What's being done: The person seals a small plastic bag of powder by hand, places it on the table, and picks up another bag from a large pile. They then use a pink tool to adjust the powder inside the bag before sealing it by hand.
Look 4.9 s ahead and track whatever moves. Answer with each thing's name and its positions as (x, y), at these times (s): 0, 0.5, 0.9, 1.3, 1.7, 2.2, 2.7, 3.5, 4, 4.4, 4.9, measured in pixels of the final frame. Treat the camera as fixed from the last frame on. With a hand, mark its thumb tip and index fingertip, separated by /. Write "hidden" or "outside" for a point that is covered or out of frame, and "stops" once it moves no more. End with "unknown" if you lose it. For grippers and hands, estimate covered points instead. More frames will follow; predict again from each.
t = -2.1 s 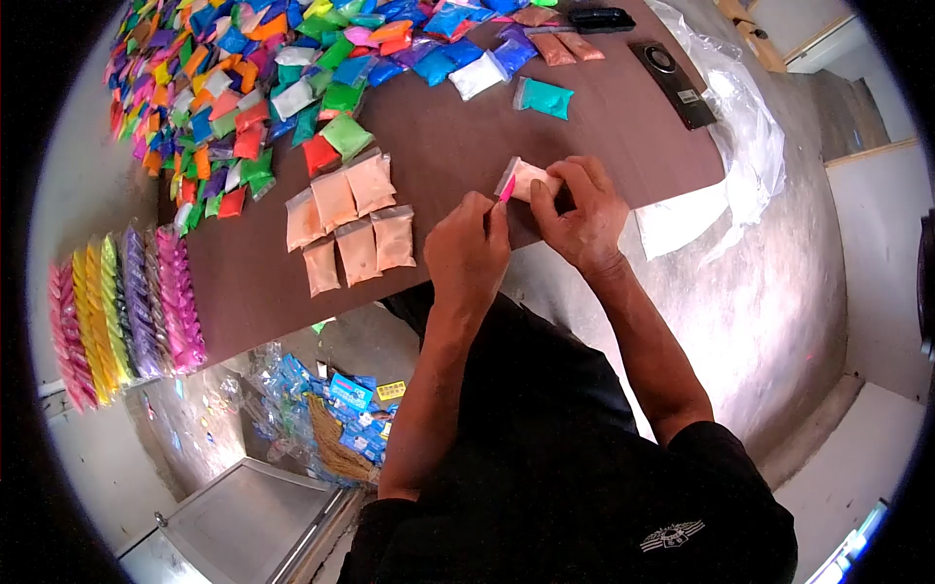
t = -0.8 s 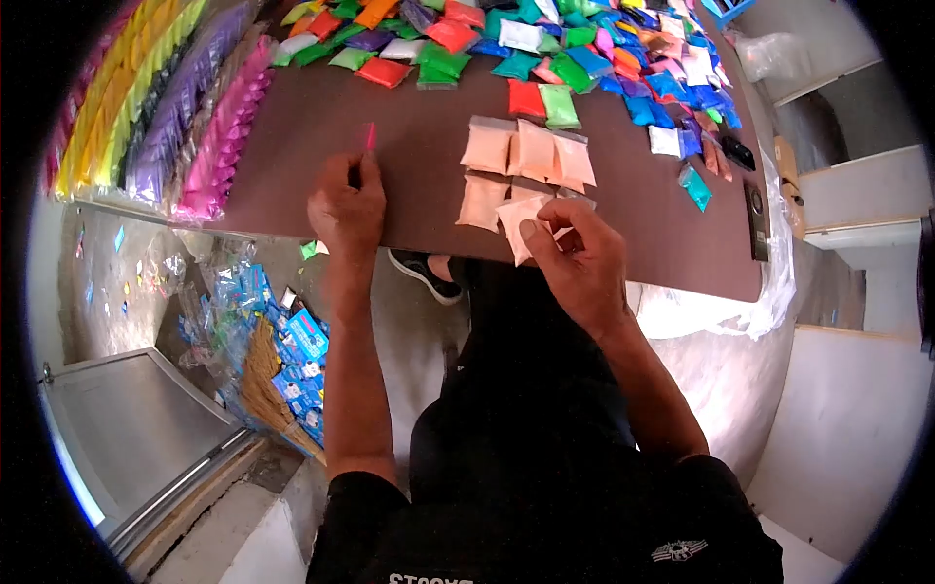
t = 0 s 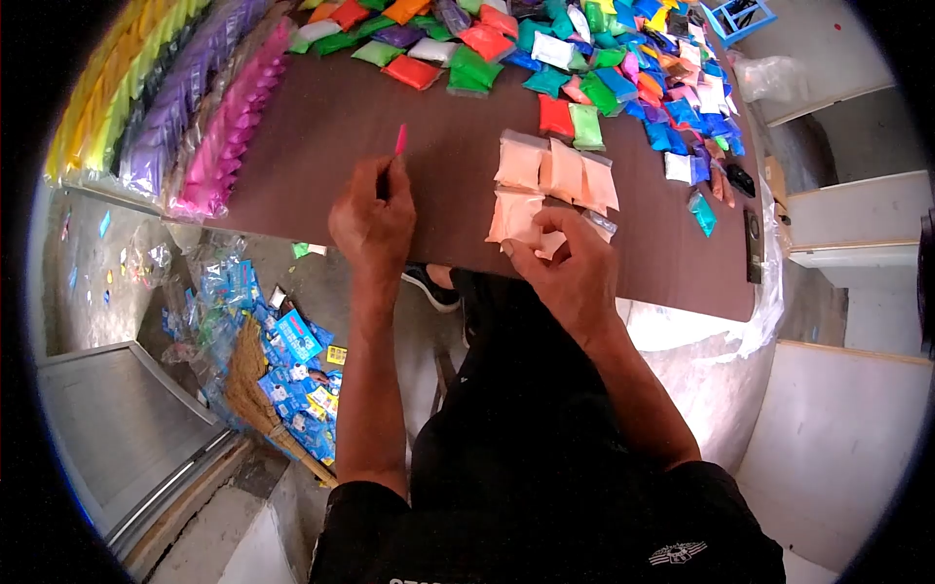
pink plastic spatula tool: (396, 158) (398, 156) (398, 157) (402, 156) (402, 155) (405, 153) (401, 151) (392, 167) (393, 162) (421, 183) (458, 200)
small peach powder bag: hidden hidden hidden hidden hidden hidden (734, 90) (693, 249) (681, 273) (673, 312) (601, 354)
left hand: (396, 165)/(389, 167) (400, 162)/(391, 167) (399, 161)/(391, 165) (401, 157)/(395, 163) (394, 161)/(387, 167) (400, 157)/(391, 163) (390, 159)/(383, 169) (389, 163)/(378, 166) (390, 161)/(379, 168) (410, 180)/(391, 177) (601, 356)/(591, 349)
right hand: (513, 242)/(538, 226) (505, 239)/(541, 231) (507, 237)/(544, 234) (522, 248)/(550, 224) (621, 227)/(630, 221) (725, 131)/(727, 127) (716, 83)/(720, 84) (689, 254)/(697, 241) (670, 277)/(682, 268) (674, 319)/(684, 304) (606, 372)/(630, 346)

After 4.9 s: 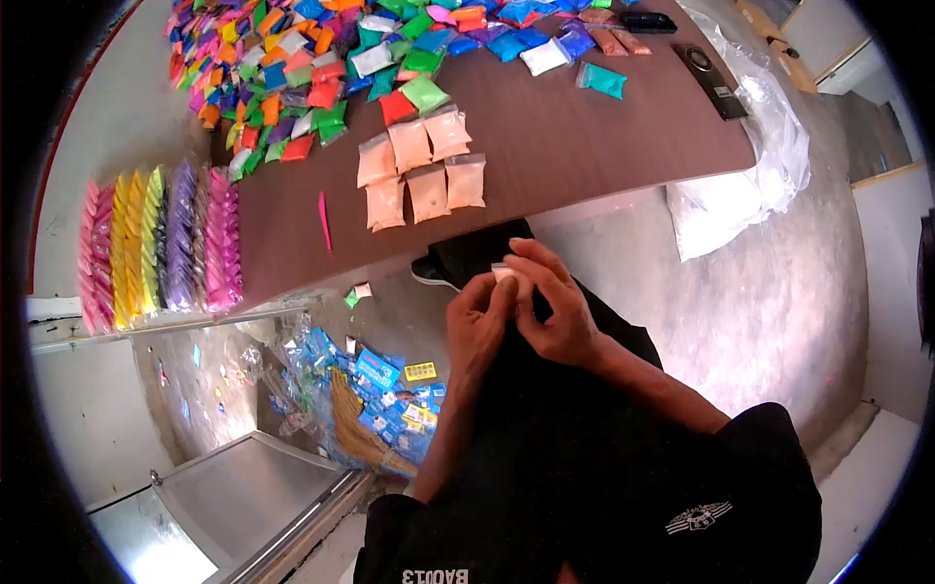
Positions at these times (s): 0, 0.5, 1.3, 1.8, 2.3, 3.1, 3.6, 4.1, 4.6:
small peach powder bag: (505, 279) (505, 304) (507, 305) (502, 301) (501, 302) (507, 303) (509, 312) (506, 306) (505, 301)
left hand: (510, 281)/(513, 278) (501, 298)/(506, 298) (509, 300)/(509, 300) (505, 298)/(509, 293) (506, 305)/(508, 299) stops
right hand: (521, 296)/(515, 259) (517, 294)/(512, 288) (519, 285)/(517, 285) (513, 286)/(513, 287) stops

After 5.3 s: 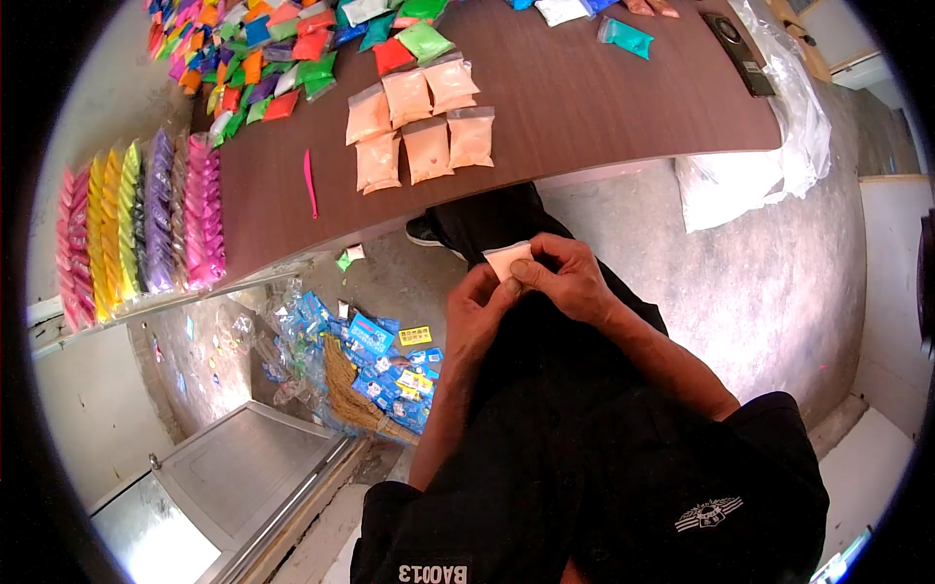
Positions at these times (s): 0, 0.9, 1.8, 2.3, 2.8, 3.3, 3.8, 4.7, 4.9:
small peach powder bag: (510, 264) (492, 256) (513, 278) (515, 280) (513, 279) (507, 264) (507, 251) (513, 254) (511, 258)
left hand: (517, 278)/(515, 263) (495, 270)/(489, 267) (505, 274)/(502, 264) (501, 271)/(501, 264) (499, 268)/(499, 260) (504, 274)/(501, 263) (510, 274)/(506, 263) (507, 276)/(507, 268) (508, 278)/(507, 273)
right hand: (517, 268)/(519, 264) (515, 266)/(522, 242) (521, 268)/(517, 259) (523, 260)/(517, 255) (517, 266)/(512, 258) (516, 265)/(512, 248) (519, 262)/(512, 238) (521, 260)/(515, 245) (519, 257)/(514, 247)

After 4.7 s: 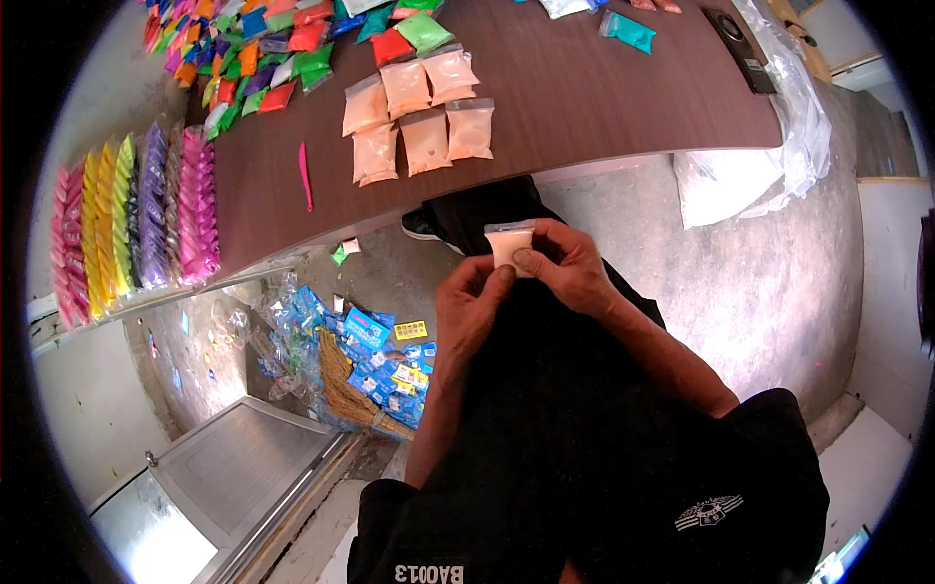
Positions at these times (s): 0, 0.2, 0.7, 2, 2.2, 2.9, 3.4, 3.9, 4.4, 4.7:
small peach powder bag: (511, 248) (510, 252) (508, 265) (511, 276) (510, 276) (509, 272) (512, 259) (514, 254) (525, 248) (529, 251)
left hand: (505, 270)/(505, 263) (506, 273)/(505, 267) (500, 270)/(500, 263) (509, 268)/(508, 258) (509, 272)/(509, 265) (508, 276)/(507, 268) (510, 269)/(510, 262) (518, 264)/(516, 257) (531, 263)/(523, 250) (536, 255)/(529, 243)
right hand: (520, 254)/(513, 239) (518, 251)/(513, 241) (517, 262)/(513, 248) (519, 261)/(516, 259) (519, 260)/(515, 258) (513, 258)/(512, 255) (518, 249)/(514, 245) (523, 245)/(517, 235) (535, 241)/(531, 227) (539, 245)/(534, 233)

